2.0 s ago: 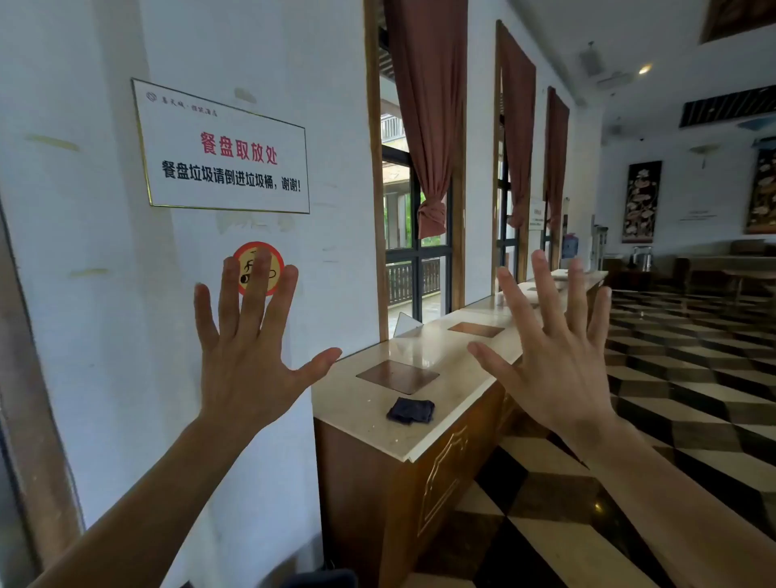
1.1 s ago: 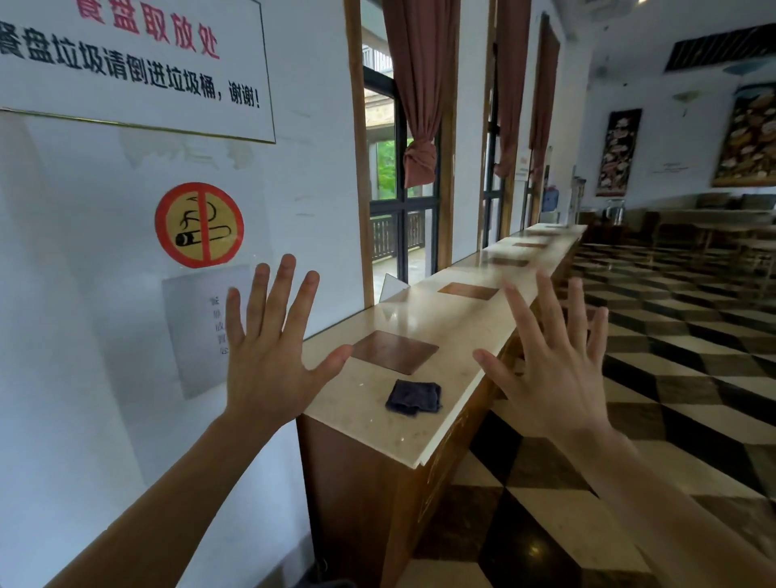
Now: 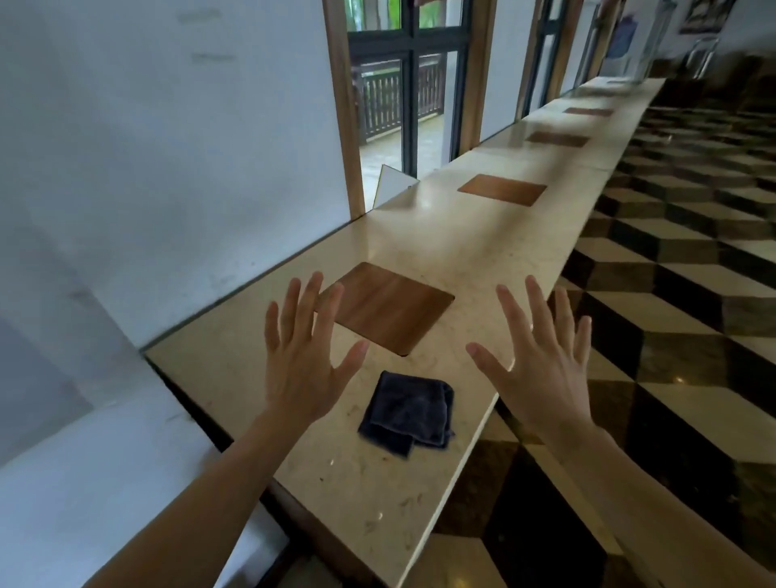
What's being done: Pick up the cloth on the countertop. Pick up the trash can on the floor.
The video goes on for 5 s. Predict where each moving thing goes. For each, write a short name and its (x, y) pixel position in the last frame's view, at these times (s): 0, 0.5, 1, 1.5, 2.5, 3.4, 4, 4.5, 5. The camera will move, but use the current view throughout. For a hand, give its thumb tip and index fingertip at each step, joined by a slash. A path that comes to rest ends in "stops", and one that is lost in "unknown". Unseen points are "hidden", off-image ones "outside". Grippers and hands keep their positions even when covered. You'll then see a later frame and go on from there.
dark blue cloth: (407, 412) (407, 412) (408, 416) (407, 389) outside outside outside outside outside
left hand: (362, 334)/(334, 285) (383, 370)/(369, 350) (389, 380)/(379, 371) (377, 362)/(371, 358) outside outside outside outside outside
right hand: (471, 340)/(507, 283) (440, 375)/(452, 363) (439, 384)/(446, 384) (443, 359)/(446, 358) (202, 580)/(223, 518) outside outside outside outside

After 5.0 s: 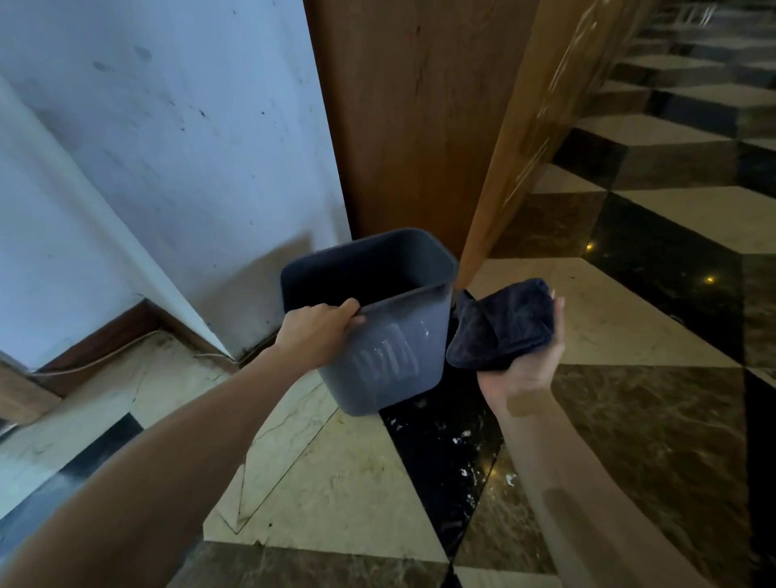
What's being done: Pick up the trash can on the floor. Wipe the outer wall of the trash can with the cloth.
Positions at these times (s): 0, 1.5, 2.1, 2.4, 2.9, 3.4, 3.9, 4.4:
dark blue cloth: (501, 325) (440, 349) (432, 353) (403, 386) (464, 402) (483, 432) (424, 371) (473, 397)
gray plastic trash can: (373, 321) (412, 399) (388, 396) (385, 391) (392, 390) (391, 391) (408, 400) (386, 403)
left hand: (361, 312)/(351, 315) (399, 330)/(392, 350) (365, 320)/(351, 343) (357, 323)/(346, 346) (375, 332)/(363, 351) (376, 332)/(364, 352) (386, 344)/(375, 361) (358, 358)/(339, 380)
right hand: (555, 298)/(520, 277) (415, 335)/(433, 300) (406, 349)/(422, 316) (360, 412)/(380, 363) (442, 398)/(465, 366) (466, 433)/(491, 405) (390, 383)/(414, 341) (465, 394)/(486, 372)

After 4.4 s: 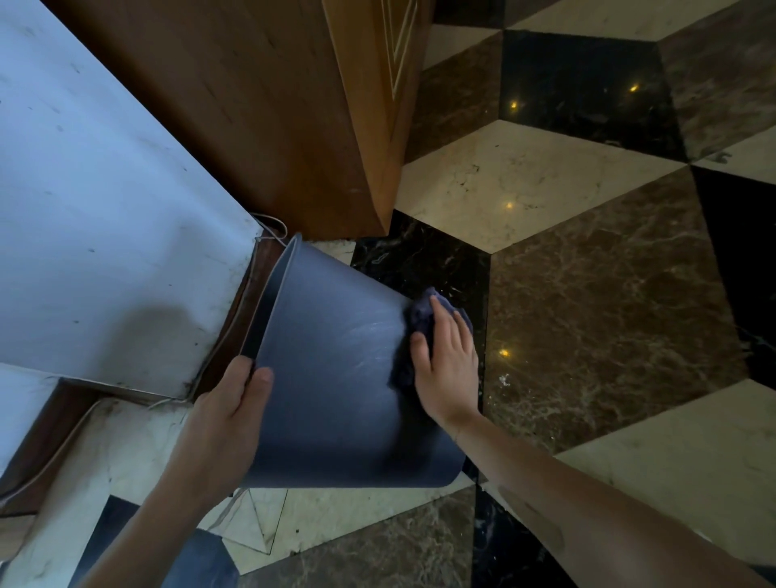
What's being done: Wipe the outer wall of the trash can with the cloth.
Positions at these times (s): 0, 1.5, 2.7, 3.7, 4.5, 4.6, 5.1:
dark blue cloth: (429, 330) (455, 326) (362, 260) (364, 254) (410, 300) (433, 303) (450, 327)
gray plastic trash can: (349, 373) (328, 304) (378, 296) (343, 306) (339, 310) (342, 313) (320, 324)
left hand: (267, 362)/(261, 395) (233, 243)/(239, 282) (303, 248)/(311, 278) (274, 243)/(293, 273) (244, 258)/(253, 298) (242, 265)/(246, 307) (204, 293)/(243, 279)
right hand: (419, 332)/(433, 297) (470, 321)/(472, 299) (329, 290)/(333, 240) (356, 264)/(346, 236) (410, 311)/(405, 282) (432, 311)/(428, 283) (456, 316)/(460, 294)

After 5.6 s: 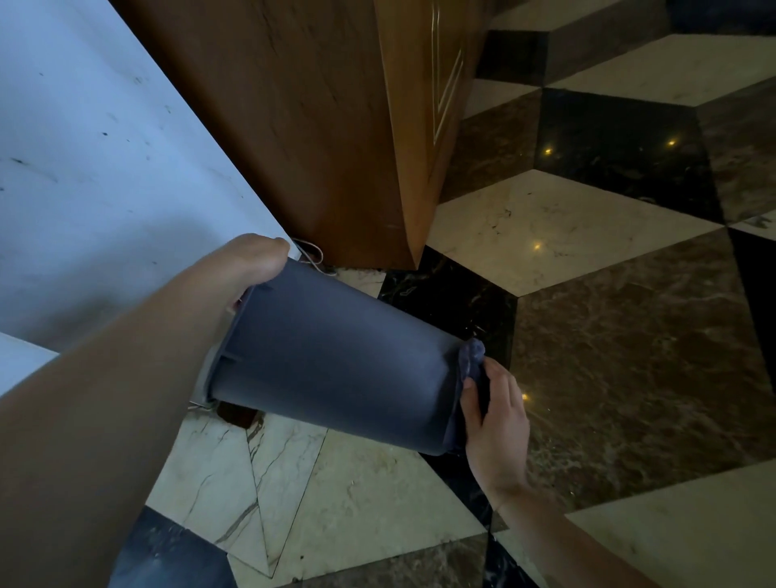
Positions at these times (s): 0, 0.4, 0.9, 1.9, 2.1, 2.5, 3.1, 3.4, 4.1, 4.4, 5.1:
dark blue cloth: (470, 382) (462, 386) (452, 391) (374, 342) (376, 309) (405, 310) (364, 382) (397, 377) (486, 372) (492, 406) (395, 332)
gray plastic trash can: (337, 358) (327, 369) (364, 334) (413, 377) (404, 386) (400, 386) (391, 389) (386, 382) (399, 383) (393, 384) (414, 378)
left hand: (281, 242)/(281, 273) (279, 256)/(260, 269) (303, 304)/(307, 324) (321, 350)/(330, 382) (313, 352)/(305, 400) (307, 345)/(305, 402) (282, 332)/(288, 387) (287, 334)/(285, 387) (301, 328)/(302, 382) (300, 312)/(306, 369) (367, 344)/(367, 392)
right hand: (472, 382)/(477, 361) (469, 383)/(472, 363) (461, 386)/(461, 367) (356, 344)/(353, 307) (367, 307)/(369, 280) (409, 297)/(407, 295) (347, 411)/(343, 373) (387, 399)/(387, 363) (492, 367)/(486, 364) (505, 404)/(494, 408) (398, 340)/(398, 310)

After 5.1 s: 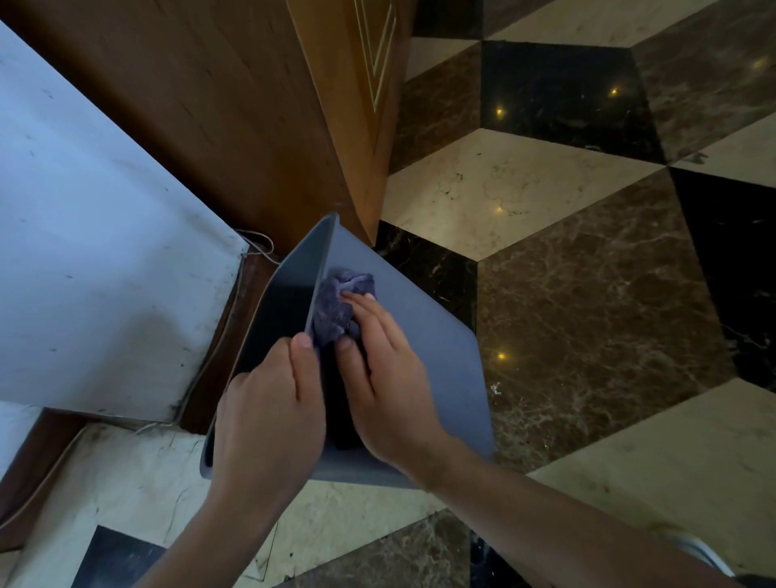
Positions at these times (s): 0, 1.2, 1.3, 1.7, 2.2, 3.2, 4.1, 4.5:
dark blue cloth: (342, 318) (454, 366) (468, 366) (468, 352) (433, 297) (401, 308) (321, 281) (370, 309)
gray plastic trash can: (361, 366) (343, 392) (339, 384) (326, 321) (314, 339) (323, 341) (339, 338) (332, 332)
left hand: (304, 337)/(312, 389) (314, 223)/(299, 247) (316, 213)/(311, 244) (232, 258)/(233, 287) (241, 278)/(260, 321) (206, 324)/(230, 365) (273, 313)/(286, 340) (232, 318)/(248, 357)
right hand: (345, 326)/(344, 293) (468, 353)/(462, 369) (478, 352)/(468, 371) (477, 342)/(461, 355) (434, 294)/(419, 303) (401, 303)/(401, 292) (316, 296)/(317, 268) (362, 320)/(373, 294)

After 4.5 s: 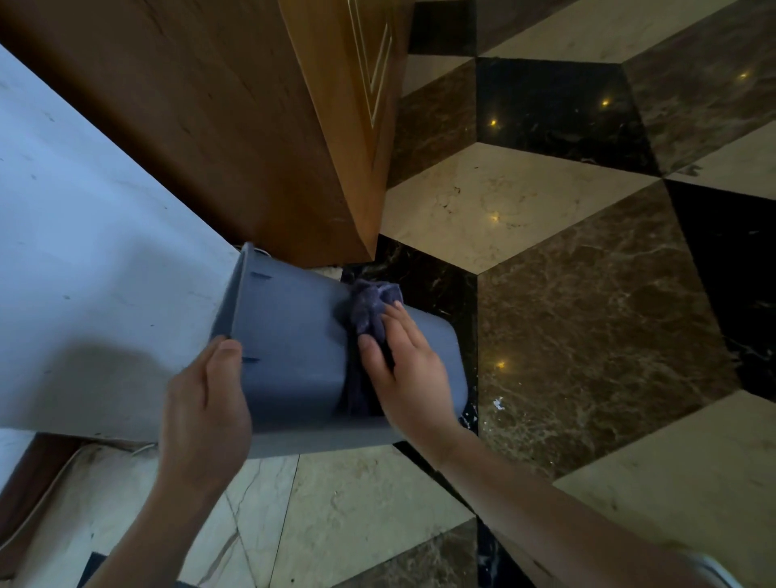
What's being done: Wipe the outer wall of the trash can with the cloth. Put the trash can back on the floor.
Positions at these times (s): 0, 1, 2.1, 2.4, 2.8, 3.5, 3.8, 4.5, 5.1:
dark blue cloth: (371, 327) (397, 321) (459, 366) (467, 318) (393, 301) (460, 263) (456, 271) (354, 285) (352, 255)
gray plastic trash can: (333, 354) (321, 365) (321, 361) (299, 368) (298, 371) (342, 342) (326, 341) (240, 361) (237, 359)
left hand: (232, 343)/(248, 382) (231, 346)/(245, 385) (207, 335)/(214, 378) (225, 293)/(239, 336) (330, 241)/(342, 277) (221, 367)/(235, 365) (192, 353)/(209, 355) (119, 409)/(138, 401) (76, 405)/(109, 423)
right hand: (364, 340)/(374, 312) (399, 318)/(397, 322) (463, 366)/(460, 372) (465, 297)/(468, 290) (310, 224)/(344, 253) (411, 218)/(419, 232) (415, 230)/(418, 237) (315, 254)/(319, 260) (328, 199)/(323, 202)

